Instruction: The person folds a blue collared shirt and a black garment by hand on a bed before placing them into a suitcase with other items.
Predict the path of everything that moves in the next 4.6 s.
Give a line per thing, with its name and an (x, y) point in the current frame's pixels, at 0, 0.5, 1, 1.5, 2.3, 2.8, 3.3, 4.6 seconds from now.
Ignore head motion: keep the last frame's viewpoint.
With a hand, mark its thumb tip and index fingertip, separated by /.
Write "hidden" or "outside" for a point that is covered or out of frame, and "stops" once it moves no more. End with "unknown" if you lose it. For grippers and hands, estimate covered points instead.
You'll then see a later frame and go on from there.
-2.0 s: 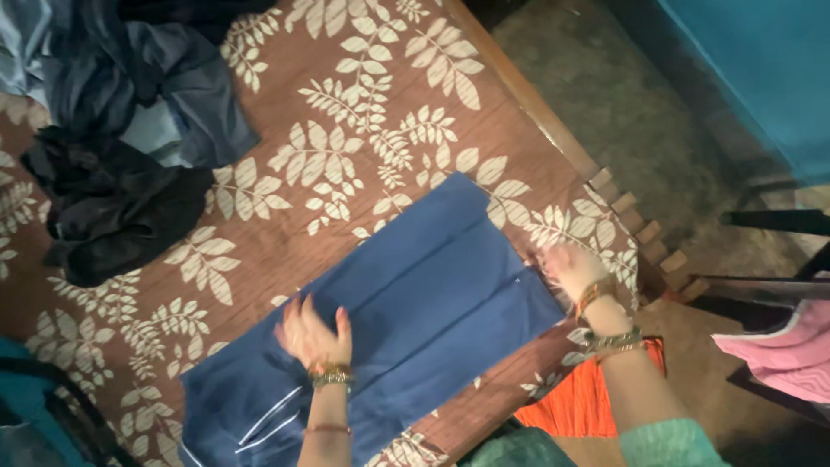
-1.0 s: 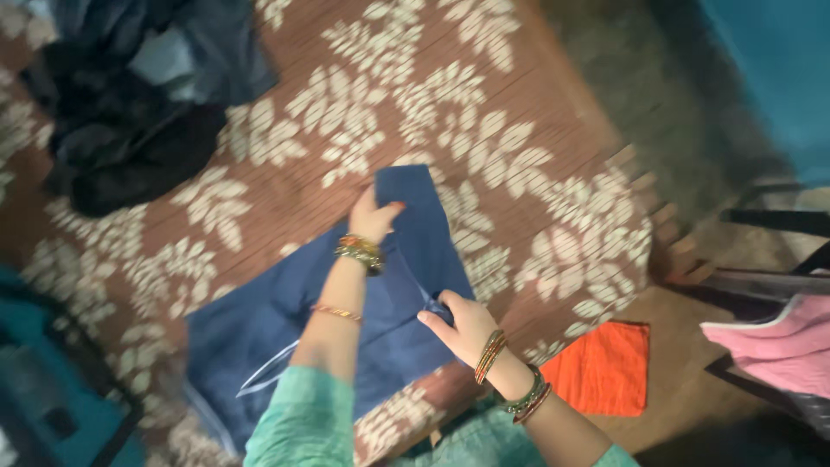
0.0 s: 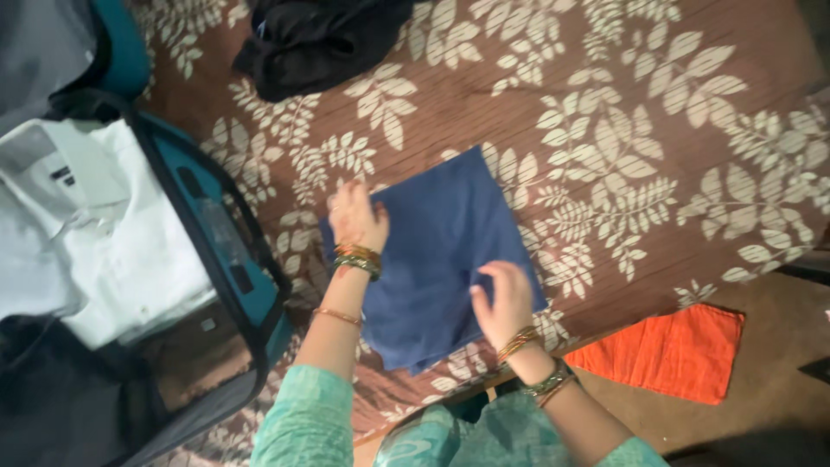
blue collared polo shirt: (434, 257) (449, 256) (555, 167) (700, 93) (535, 209) (529, 214) (514, 312) outside
left hand: (374, 204)/(361, 184) (491, 149)/(476, 149) (479, 29)/(472, 44) (474, 148)/(473, 131) (401, 270)/(401, 260) (435, 226)/(416, 224) (416, 292)/(405, 285) outside
right hand: (472, 291)/(479, 275) (517, 279)/(532, 274) (677, 154)/(688, 152) (734, 228)/(732, 210) (578, 315)/(572, 302) (580, 255)/(593, 266) (560, 355)/(551, 342) outside

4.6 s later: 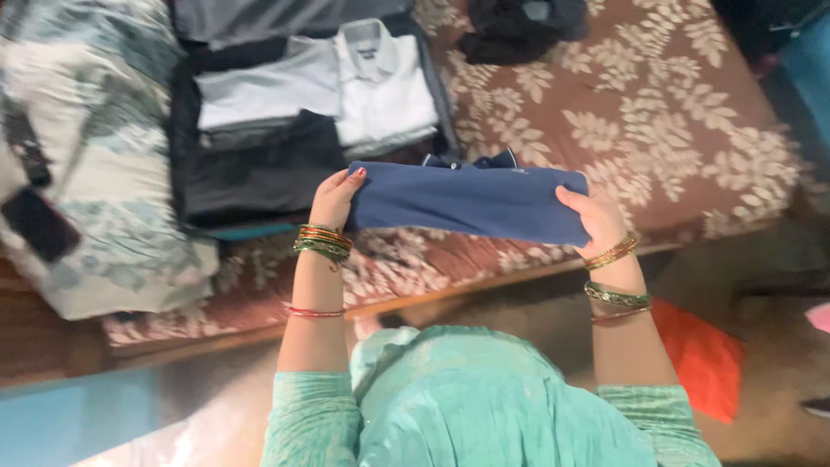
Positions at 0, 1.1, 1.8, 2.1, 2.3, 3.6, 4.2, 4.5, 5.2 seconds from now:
blue collared polo shirt: (467, 201) (377, 21) (384, 70) (384, 72) (383, 75) (385, 94) stops
left hand: (361, 171)/(370, 172) (288, 4)/(293, 2) (343, 115)/(332, 111) (340, 110)/(328, 103) (342, 117)/(325, 102) (382, 128)/(372, 86) (399, 178)/(364, 151) (420, 208)/(385, 180) (599, 153)/(583, 115)
right hand: (563, 191)/(551, 180) outside (430, 89)/(431, 73) (441, 91)/(436, 86) (442, 96)/(436, 91) (420, 108)/(430, 79) (436, 135)/(426, 103) (472, 163)/(464, 131) (663, 125)/(663, 98)

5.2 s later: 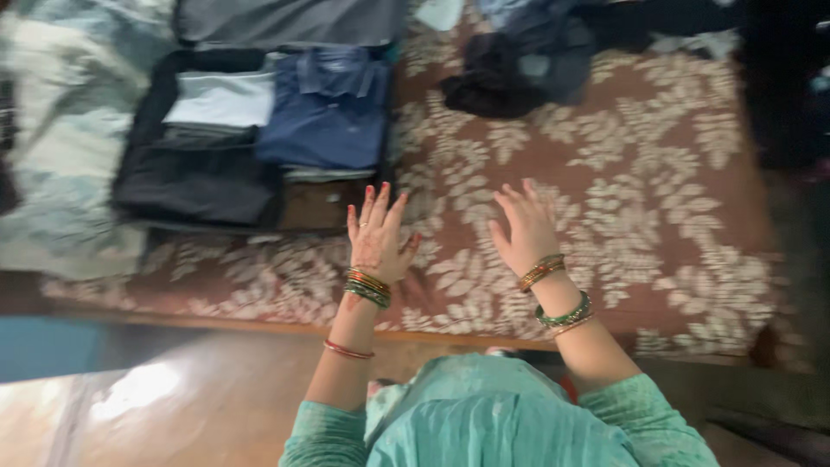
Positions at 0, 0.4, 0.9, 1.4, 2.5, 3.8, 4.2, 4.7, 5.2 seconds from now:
black t-shirt: (493, 78) (493, 78) (493, 78) (493, 78) (567, 205) (541, 237) (526, 235) (583, 198) (570, 218)
left hand: (416, 235)/(402, 193) (535, 196)/(532, 156) (526, 139)/(518, 116) (506, 141)/(500, 133) (610, 133)/(628, 81) (503, 155)/(512, 155) (587, 169)/(593, 167) (594, 162)/(612, 130) (588, 153)/(605, 169)
right hand: (492, 223)/(497, 195) (618, 168)/(625, 144) (606, 134)/(612, 117) (594, 139)/(598, 127) (606, 143)/(603, 147) (638, 187)/(649, 179) (579, 183)/(578, 173) (579, 151)/(587, 121) (585, 152)/(607, 131)

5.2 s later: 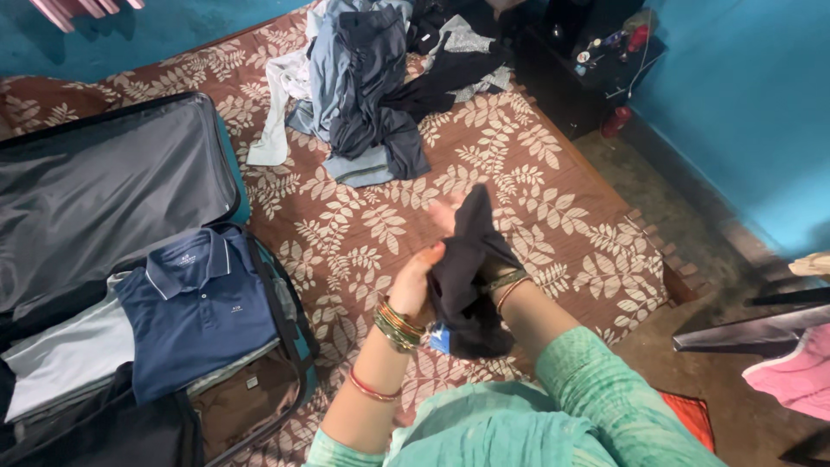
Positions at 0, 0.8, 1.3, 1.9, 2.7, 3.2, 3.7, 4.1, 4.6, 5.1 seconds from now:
black t-shirt: (469, 275) (437, 285) (443, 262) (439, 290) (457, 285) (451, 269) (471, 251) (441, 272) (430, 276) (434, 265)
left hand: (441, 250)/(463, 253) (418, 266)/(375, 247) (409, 276)/(414, 272) (393, 256)/(397, 256) (406, 247)/(419, 243) (475, 292)/(479, 249) (476, 297)/(470, 279) (404, 238)/(407, 218) (403, 270)/(394, 247) (361, 279)/(368, 274)
right hand: (442, 232)/(448, 204) (424, 261)/(426, 228) (427, 262)/(455, 213) (470, 239)/(478, 215) (494, 220)/(490, 204) (447, 255)/(440, 250) (465, 231)/(450, 217) (462, 235)/(444, 231) (447, 263)/(431, 242) (534, 193)/(542, 148)

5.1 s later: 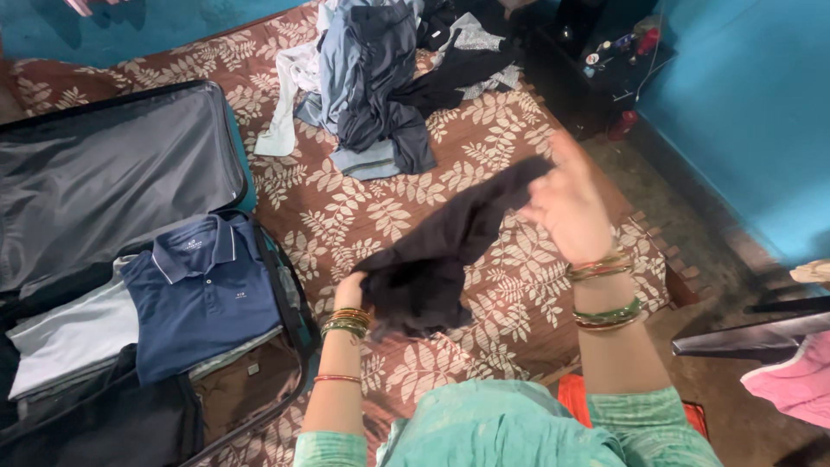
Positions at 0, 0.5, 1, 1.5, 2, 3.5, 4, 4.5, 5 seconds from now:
black t-shirt: (434, 259) (425, 270) (475, 254) (485, 242) (480, 274) (411, 263) (432, 249) (445, 270) (450, 278)
left hand: (361, 272)/(369, 268) (440, 257)/(447, 256) (446, 293)/(472, 254) (472, 275)/(463, 233) (441, 242)/(456, 237) (412, 234)/(413, 245) (403, 242)/(391, 223) (411, 263)/(376, 260) (365, 265)/(350, 256)
right hand: (537, 185)/(545, 142) (441, 267)/(429, 260) (443, 235)/(434, 227) (450, 226)/(444, 216) (446, 244)/(440, 238) (453, 255)/(462, 241) (509, 202)/(504, 198) (526, 202)/(523, 204) (516, 246)/(512, 231)

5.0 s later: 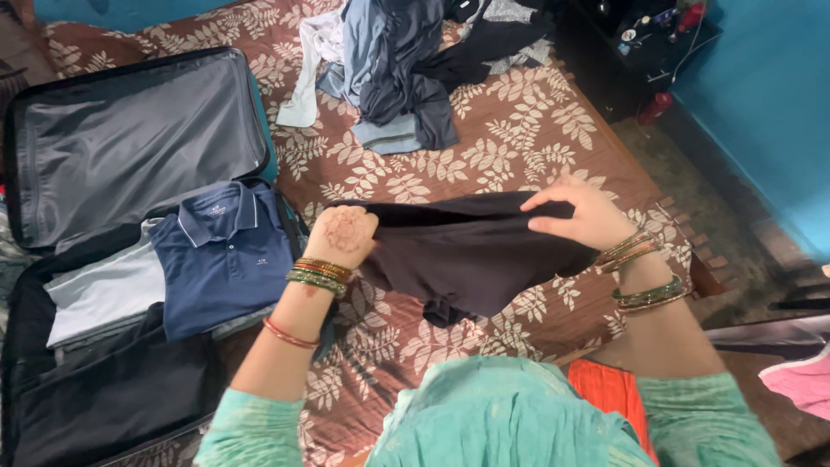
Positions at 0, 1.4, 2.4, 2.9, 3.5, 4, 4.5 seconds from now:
black t-shirt: (467, 254) (417, 256) (548, 196) (570, 171) (464, 224) (466, 223) (474, 227)
left hand: (382, 237)/(367, 228) (273, 179)/(270, 176) (414, 192)/(416, 163) (467, 270)/(463, 263) (426, 345)/(408, 352) (438, 340)/(402, 365) (414, 351)/(411, 349)
right hand: (536, 224)/(533, 208) (530, 221)/(535, 215) (695, 120)/(690, 113) outside (541, 242)/(536, 223) (558, 243)/(564, 237) (580, 213)/(571, 220)

